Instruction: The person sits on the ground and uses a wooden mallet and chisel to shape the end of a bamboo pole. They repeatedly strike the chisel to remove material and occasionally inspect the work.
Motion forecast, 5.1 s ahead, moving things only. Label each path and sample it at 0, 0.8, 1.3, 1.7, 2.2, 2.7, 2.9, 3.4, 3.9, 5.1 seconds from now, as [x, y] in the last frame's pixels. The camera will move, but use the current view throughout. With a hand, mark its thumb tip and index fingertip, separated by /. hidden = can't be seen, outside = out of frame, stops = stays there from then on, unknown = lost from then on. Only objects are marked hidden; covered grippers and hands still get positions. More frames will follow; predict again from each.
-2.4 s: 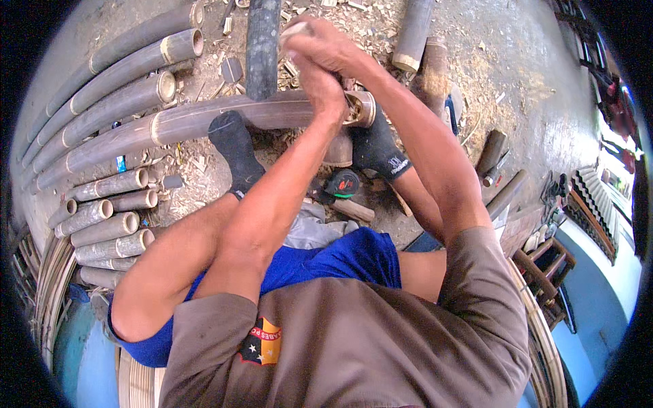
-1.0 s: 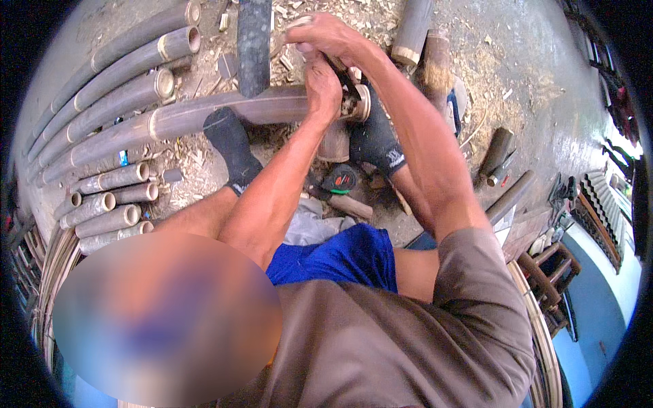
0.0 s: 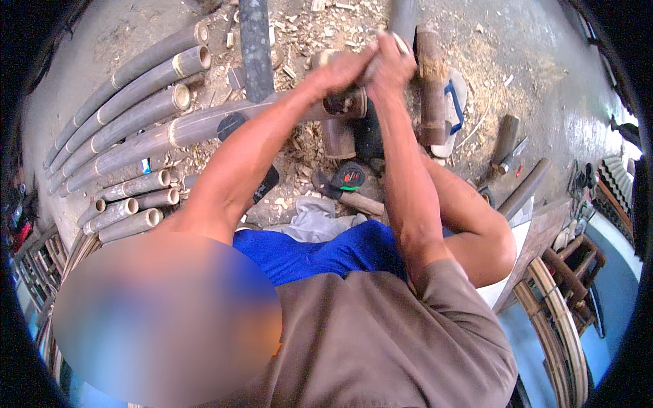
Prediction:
curved carving knife with wooden handle: [375, 65] [289, 117] [326, 61] [330, 62] [386, 97] [290, 118] [346, 55] [417, 91] [423, 106] [400, 109]
long bamboo pole with carved hole: [194, 128] [194, 128] [194, 128] [194, 128] [194, 128] [194, 128] [194, 128] [194, 128] [194, 128] [167, 139]
left hand: [371, 50]/[363, 59] [315, 97]/[307, 89] [323, 63]/[327, 67] [319, 59]/[338, 63] [390, 85]/[382, 96] [301, 108]/[299, 96] [310, 76]/[320, 80] [227, 25]/[216, 25] [175, 141]/[180, 146] [218, 132]/[217, 98]
right hand: [380, 36]/[382, 37] [259, 114]/[264, 98] [302, 44]/[304, 47] [296, 47]/[308, 52] [404, 63]/[397, 66] [253, 117]/[259, 107] [336, 40]/[337, 40] [439, 80]/[428, 78] [408, 99]/[412, 99] [526, 292]/[535, 249]

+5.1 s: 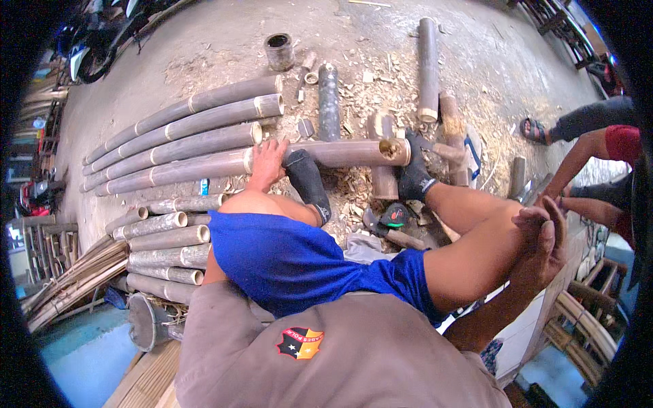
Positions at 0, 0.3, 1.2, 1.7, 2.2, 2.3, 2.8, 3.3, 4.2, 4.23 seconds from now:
curved carving knife with wooden handle: [441, 150] [441, 150] [441, 150] [441, 150] [441, 150] [441, 150] [441, 150] [436, 155] [430, 161] [430, 161]
long bamboo pole with carved hole: [240, 162] [239, 164] [253, 162] stops
short gray bamboo tube: [428, 67] [428, 67] [426, 65] [380, 62] [375, 81] [385, 83] [393, 83] [417, 107] [408, 89] [408, 89]
left hand: [282, 172]/[286, 141] [281, 166]/[282, 143] [434, 102]/[422, 101] [400, 30]/[377, 29] [395, 67]/[357, 43] [408, 73]/[368, 46] [425, 68]/[379, 45] [395, 128]/[373, 117] [362, 170]/[359, 143] [362, 170]/[359, 144]
right hand: [550, 224]/[545, 200] [545, 204]/[540, 186] [518, 208]/[527, 185] [519, 210]/[527, 188] [516, 205]/[527, 193] [516, 205]/[528, 194] [487, 204]/[503, 187] [414, 159]/[427, 147] [427, 164]/[436, 161] [427, 164]/[436, 160]

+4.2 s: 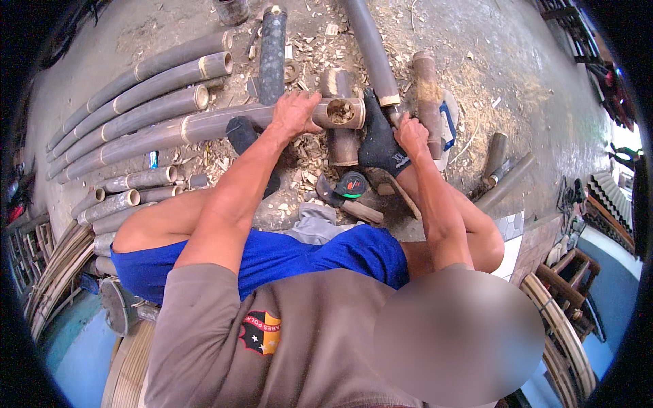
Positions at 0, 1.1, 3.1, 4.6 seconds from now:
curved carving knife with wooden handle: [398, 120] [380, 144] hidden [369, 168]
black and green tape measure: [351, 186] [351, 186] [368, 157] hidden
left hand: [317, 130]/[314, 101] [316, 126]/[315, 94] [360, 140]/[362, 130] [324, 126]/[319, 89]
right hand: [394, 124]/[405, 121] [371, 131]/[377, 125] [382, 148]/[361, 143] [361, 180]/[377, 173]

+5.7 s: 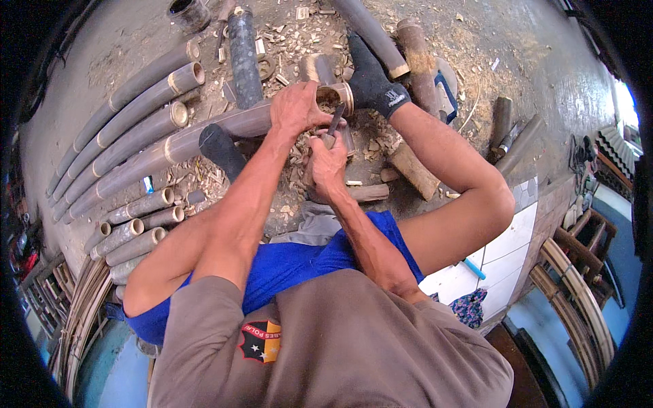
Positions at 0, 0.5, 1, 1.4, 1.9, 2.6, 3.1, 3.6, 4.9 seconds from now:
curved carving knife with wooden handle: [326, 143] [357, 134] [344, 131] [339, 141] [362, 126] [343, 136] [327, 142] [307, 144] [330, 154]
left hand: [336, 122]/[314, 93] [345, 110]/[314, 94] [331, 121]/[315, 93] [338, 118]/[312, 93] [320, 126]/[300, 94] [312, 125]/[293, 97] [318, 124]/[301, 88] [312, 111]/[304, 89] [332, 113]/[303, 93]
right hand: [314, 138]/[319, 133] [348, 138]/[348, 132] [333, 135]/[338, 131] [326, 139]/[331, 135] [349, 131]/[354, 123] [326, 137]/[329, 123] [323, 154]/[326, 141] [291, 121]/[293, 124] [325, 138]/[325, 138]

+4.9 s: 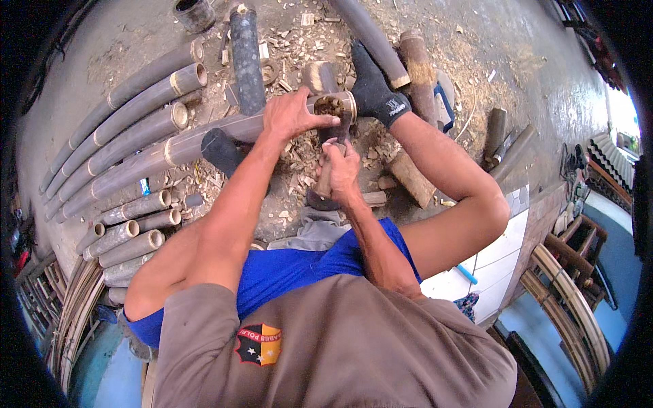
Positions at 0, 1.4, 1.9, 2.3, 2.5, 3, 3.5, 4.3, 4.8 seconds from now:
curved carving knife with wooden handle: [332, 161] [329, 141] [297, 124] [387, 165] [376, 158] [380, 147] [335, 65] [366, 82] [382, 116]
left hand: [334, 121]/[306, 99] [311, 132]/[294, 103] [302, 116]/[296, 101] [314, 134]/[295, 102] [314, 132]/[299, 98] [380, 110]/[374, 86] [312, 39]/[343, 67] [362, 61]/[369, 87] [389, 111]/[376, 118]
right hand: [327, 146]/[327, 145] [319, 149]/[323, 144] [311, 91]/[302, 100] [373, 156]/[379, 133] [378, 177]/[385, 145] [390, 160]/[386, 134] [308, 22]/[308, 32] [356, 43]/[353, 48] [399, 83]/[393, 88]

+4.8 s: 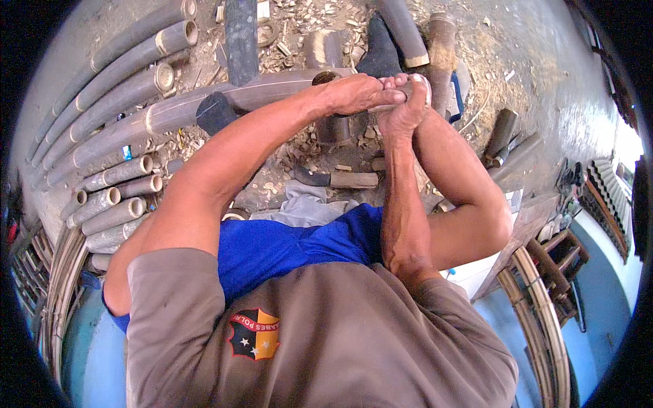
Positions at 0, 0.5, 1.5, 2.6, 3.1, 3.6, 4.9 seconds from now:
curved carving knife with wooden handle: [388, 97] [311, 46] [353, 44] [385, 68] [354, 45] [383, 56] [370, 138]
left hand: [397, 93]/[380, 96] [312, 31]/[315, 33] [357, 22]/[346, 45] [385, 60]/[375, 76] [342, 29]/[355, 55] [384, 50]/[375, 58] [333, 91]/[322, 60]
right hand: [414, 66]/[406, 70] [296, 13]/[304, 10] [362, 4]/[354, 11] [401, 46]/[397, 50] [340, 12]/[356, 14] [397, 33]/[392, 37] [358, 135]/[362, 126]

